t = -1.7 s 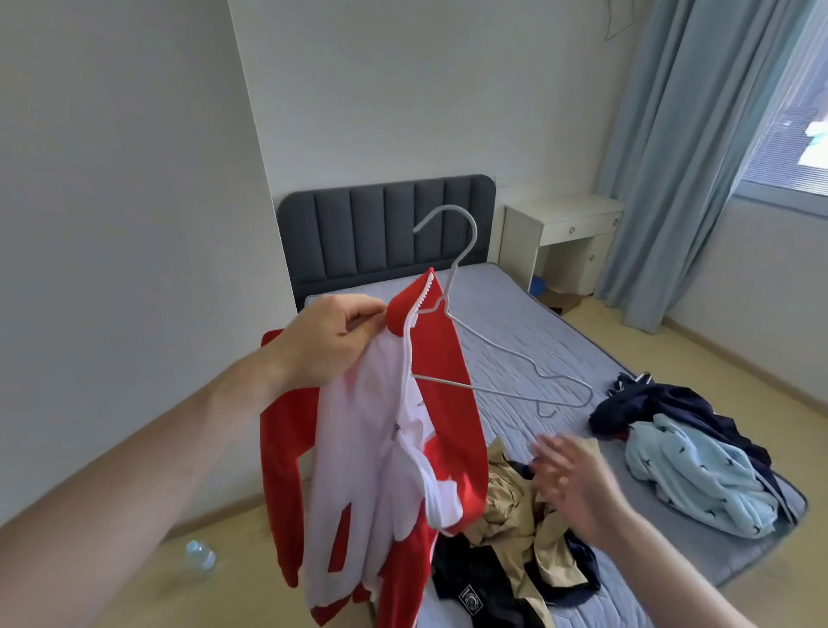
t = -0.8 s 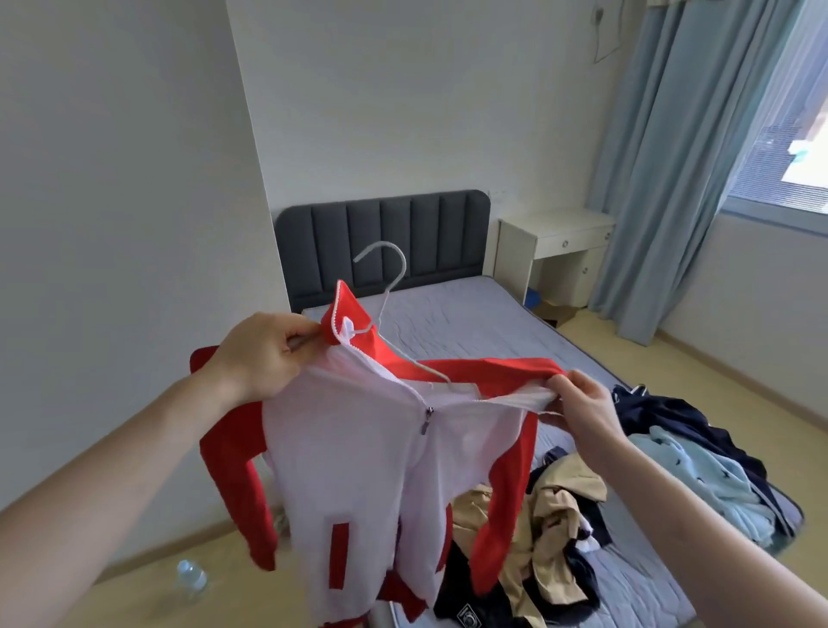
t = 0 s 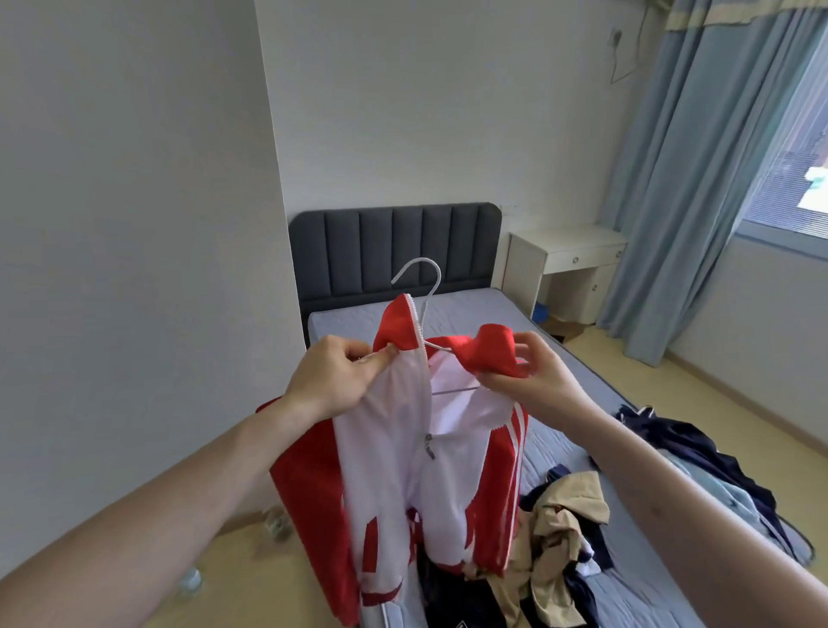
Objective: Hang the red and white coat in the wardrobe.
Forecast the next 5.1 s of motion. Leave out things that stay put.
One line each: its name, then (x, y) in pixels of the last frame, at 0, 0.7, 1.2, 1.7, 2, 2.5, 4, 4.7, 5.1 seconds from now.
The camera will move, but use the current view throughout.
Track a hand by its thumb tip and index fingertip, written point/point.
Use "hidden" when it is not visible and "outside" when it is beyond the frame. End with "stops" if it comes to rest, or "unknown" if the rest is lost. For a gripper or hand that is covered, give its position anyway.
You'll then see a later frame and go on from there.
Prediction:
red and white track jacket: (414, 453) (390, 450) (402, 470) (514, 507) (530, 506) (491, 562) (478, 582) (477, 554) (503, 503)
white wire hanger: (427, 339) (407, 315) (412, 343) (519, 404) (487, 424) (422, 528) (381, 551) (415, 515) (471, 467)
left hand: (395, 344)/(345, 375) (380, 327)/(355, 367) (382, 360)/(362, 398) (500, 430)/(477, 464) (484, 450)/(494, 472) (416, 557)/(425, 568) (402, 562)/(399, 560) (420, 568)/(418, 582) (448, 534)/(455, 539)
right hand: (477, 375)/(497, 341) (406, 443)/(415, 433) (455, 440)/(449, 450) (577, 501)/(575, 503) (578, 493)/(577, 488) (485, 567)/(488, 566) (476, 613)/(482, 615) (483, 569)/(478, 553) (505, 499)/(500, 469)

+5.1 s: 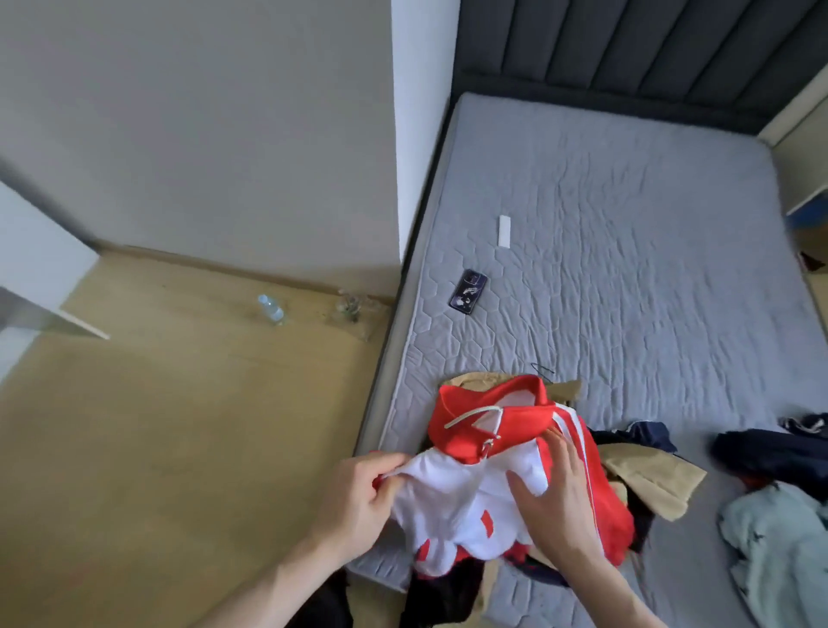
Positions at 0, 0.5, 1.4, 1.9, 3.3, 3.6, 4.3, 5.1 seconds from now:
red and white track jacket: (498, 486) (141, 443) outside outside outside outside outside outside
white wire hanger: (485, 414) (82, 195) outside outside outside outside hidden hidden
left hand: (395, 477)/(399, 488) outside outside outside outside outside outside outside
right hand: (512, 474)/(534, 434) (327, 327)/(354, 338) outside outside outside outside outside outside

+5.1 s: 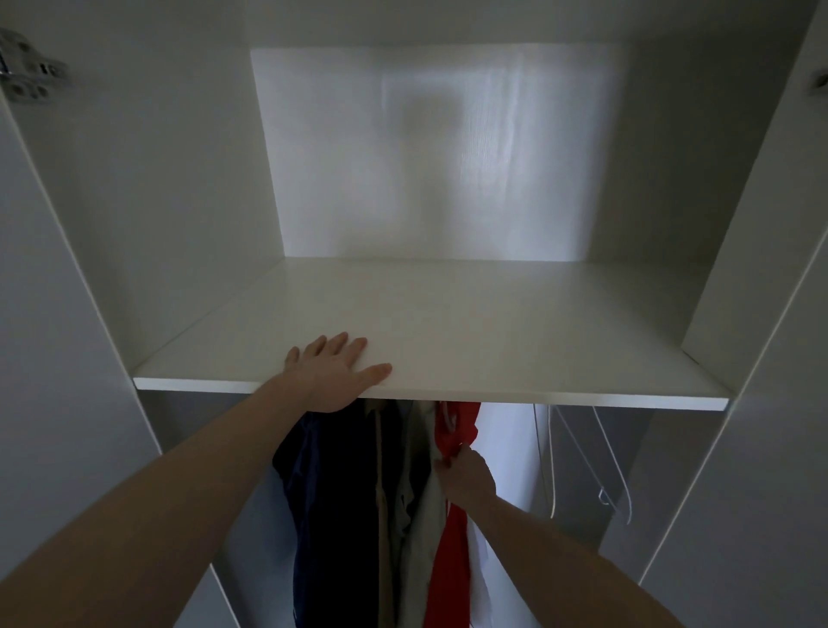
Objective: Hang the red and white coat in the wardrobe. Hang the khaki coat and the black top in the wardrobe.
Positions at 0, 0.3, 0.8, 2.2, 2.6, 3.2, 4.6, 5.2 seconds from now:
pinkish-beige wire hanger: (546, 456) (546, 456) (546, 444) (511, 446) (507, 472) outside hidden hidden
left hand: (386, 364)/(361, 334) (383, 367)/(361, 336) (384, 366)/(361, 336) (385, 365)/(362, 335) (380, 364)/(362, 340) outside/(491, 621) unknown
right hand: (441, 460)/(451, 456) (461, 455)/(476, 431) (548, 471)/(562, 459) (528, 484)/(519, 482) (554, 557)/(547, 567) outside unknown

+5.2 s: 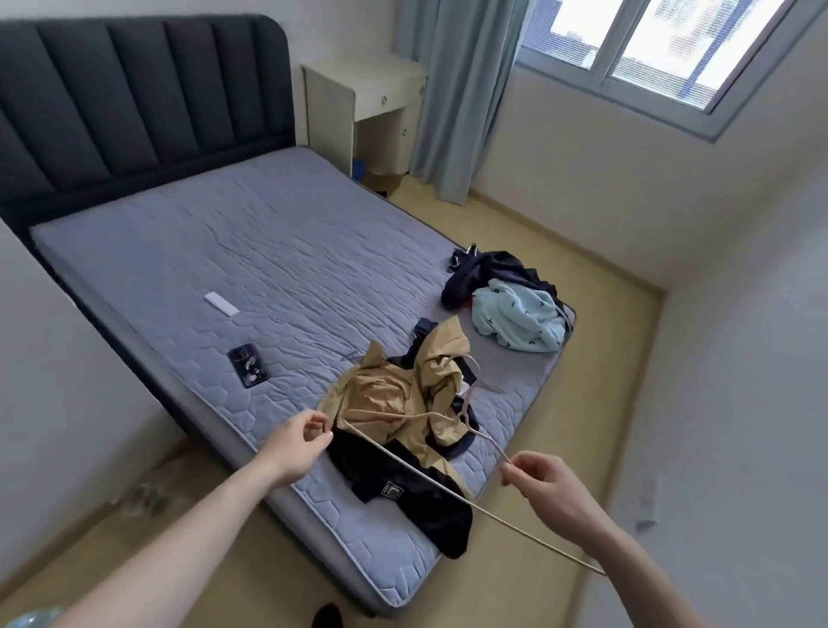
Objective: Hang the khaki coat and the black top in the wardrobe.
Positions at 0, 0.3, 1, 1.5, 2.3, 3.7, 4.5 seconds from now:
pinkish-beige wire hanger: (455, 460) (475, 378) (459, 333) (452, 358) (494, 364) (441, 311) (452, 189)
khaki and black coat: (401, 421) (401, 421) (402, 402) (400, 416) (450, 351) (296, 486) (378, 414)
left hand: (330, 437)/(329, 428) (361, 435)/(360, 432) (398, 394)/(392, 391) (389, 413)/(391, 417) (410, 262)/(421, 262) (277, 271)/(293, 281) (325, 443)/(286, 389)
right hand: (500, 459)/(506, 486) (510, 403)/(522, 427) (472, 353)/(488, 353) (468, 386)/(482, 382) (476, 322)/(472, 312) (405, 382)/(435, 353) (449, 276)/(457, 255)

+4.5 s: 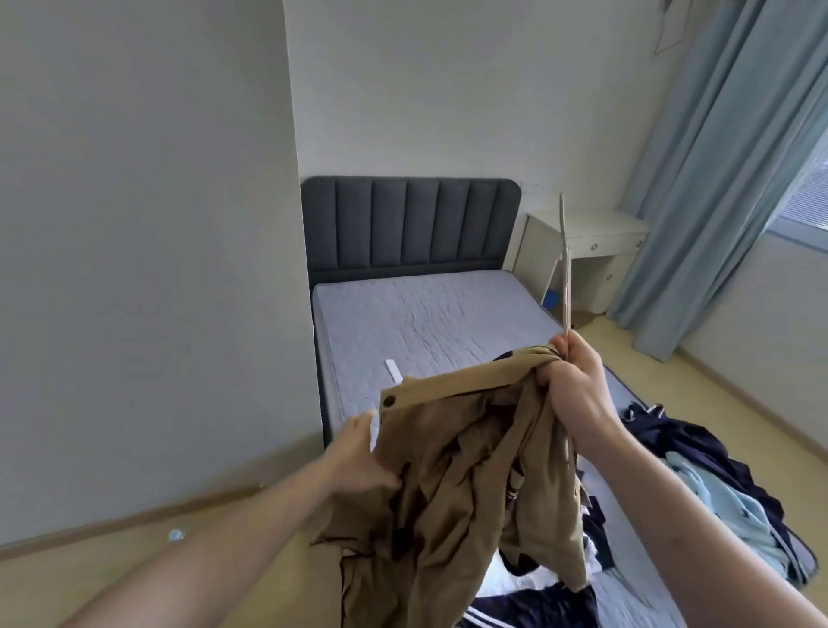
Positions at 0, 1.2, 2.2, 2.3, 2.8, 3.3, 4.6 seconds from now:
pinkish-beige wire hanger: (567, 311) (506, 347) (576, 336) (574, 337) (528, 332) (517, 309) (534, 319)
khaki and black coat: (459, 492) (396, 456) (445, 429) (416, 430) (355, 417) (355, 407) (455, 390)
left hand: (405, 482)/(398, 429) (448, 325)/(408, 327) (430, 248)/(399, 283) (447, 240)/(420, 276) (400, 261)/(372, 268) (367, 227)/(340, 236) (546, 215)/(501, 232)
right hand: (549, 380)/(557, 362) (484, 401)/(517, 394) (555, 367)/(587, 376) (565, 354)/(582, 388) (579, 342)/(556, 357) (573, 320)/(549, 340) (567, 296)/(540, 313)

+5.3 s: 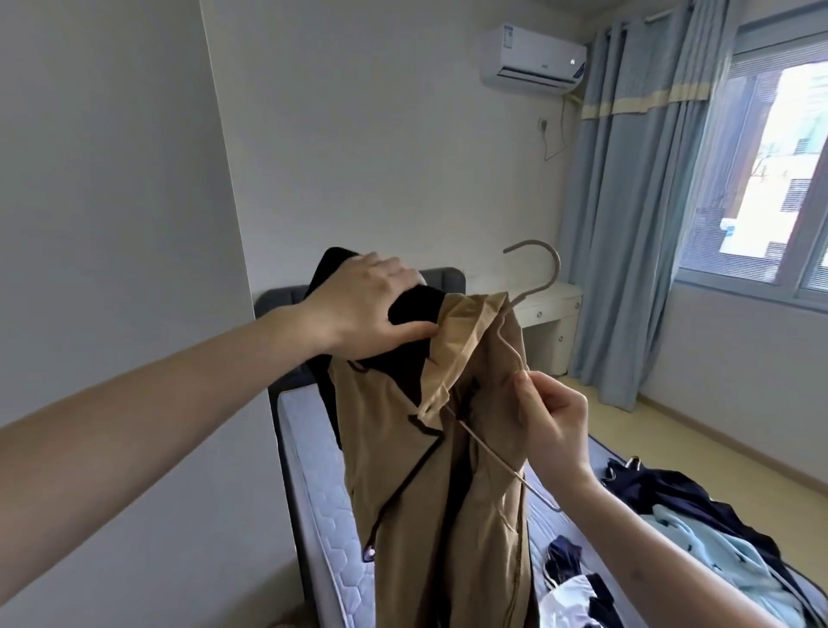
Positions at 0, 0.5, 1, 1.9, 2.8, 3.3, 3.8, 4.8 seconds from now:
pinkish-beige wire hanger: (498, 382) (490, 384) (450, 373) (382, 217) (357, 288) (209, 348) outside hidden
khaki and black coat: (427, 453) (368, 466) (353, 459) (395, 425) (360, 462) (290, 544) outside hidden
left hand: (435, 321)/(420, 293) (411, 310)/(388, 323) (361, 302)/(339, 315) (325, 279)/(322, 294) (287, 352)/(283, 370) (122, 490)/(131, 467) outside unknown
right hand: (517, 372)/(503, 395) (557, 416)/(536, 418) (447, 473)/(450, 483) (358, 417)/(373, 415) (431, 385)/(434, 405) (337, 437)/(351, 456) outside outside

